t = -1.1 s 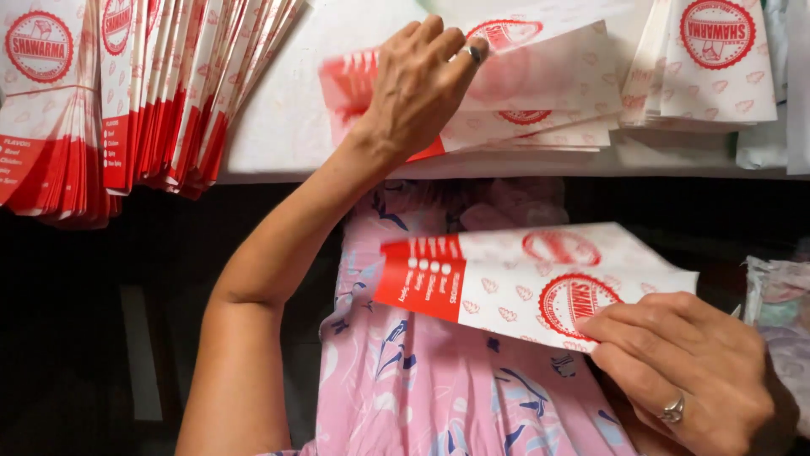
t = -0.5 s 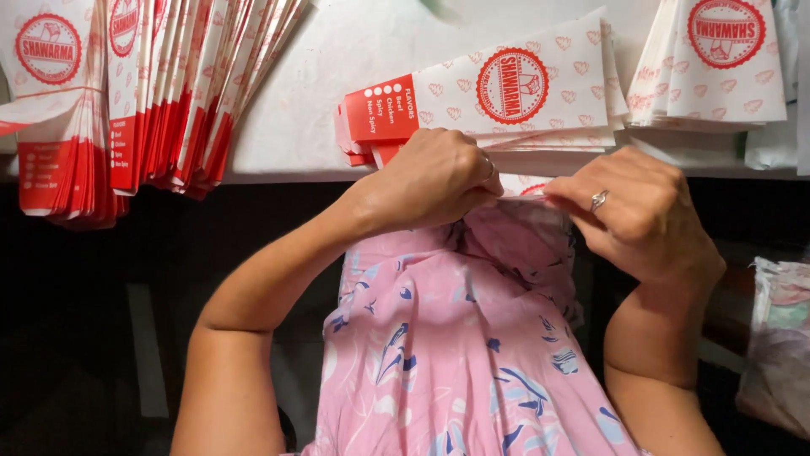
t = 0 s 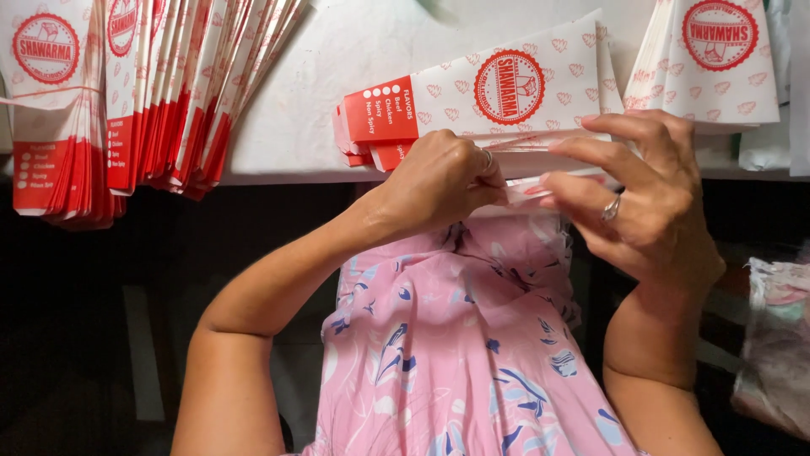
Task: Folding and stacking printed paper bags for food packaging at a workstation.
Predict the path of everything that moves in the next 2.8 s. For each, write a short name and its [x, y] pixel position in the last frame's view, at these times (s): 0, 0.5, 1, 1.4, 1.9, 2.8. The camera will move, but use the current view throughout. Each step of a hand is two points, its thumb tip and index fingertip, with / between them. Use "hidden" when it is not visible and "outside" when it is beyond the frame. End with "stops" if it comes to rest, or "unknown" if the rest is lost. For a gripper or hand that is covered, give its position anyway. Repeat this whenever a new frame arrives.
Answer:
red and white shawarma paper bag: [519, 186] [517, 116] [488, 84] [451, 133] stops
red and white shawarma paper bag: [525, 199] [524, 231] [501, 141] [487, 84] [486, 90] [494, 87]
red and white shawarma paper bag: [121, 82] [121, 82] [121, 82] [121, 82] [132, 71] [530, 166]
left hand: [499, 192]/[498, 197] [482, 87]/[485, 92] [470, 102]/[452, 114] [286, 73]/[287, 76] [158, 60]/[160, 69] [454, 172]/[464, 157]
right hand: [542, 188]/[546, 179] [546, 252]/[551, 253] unknown

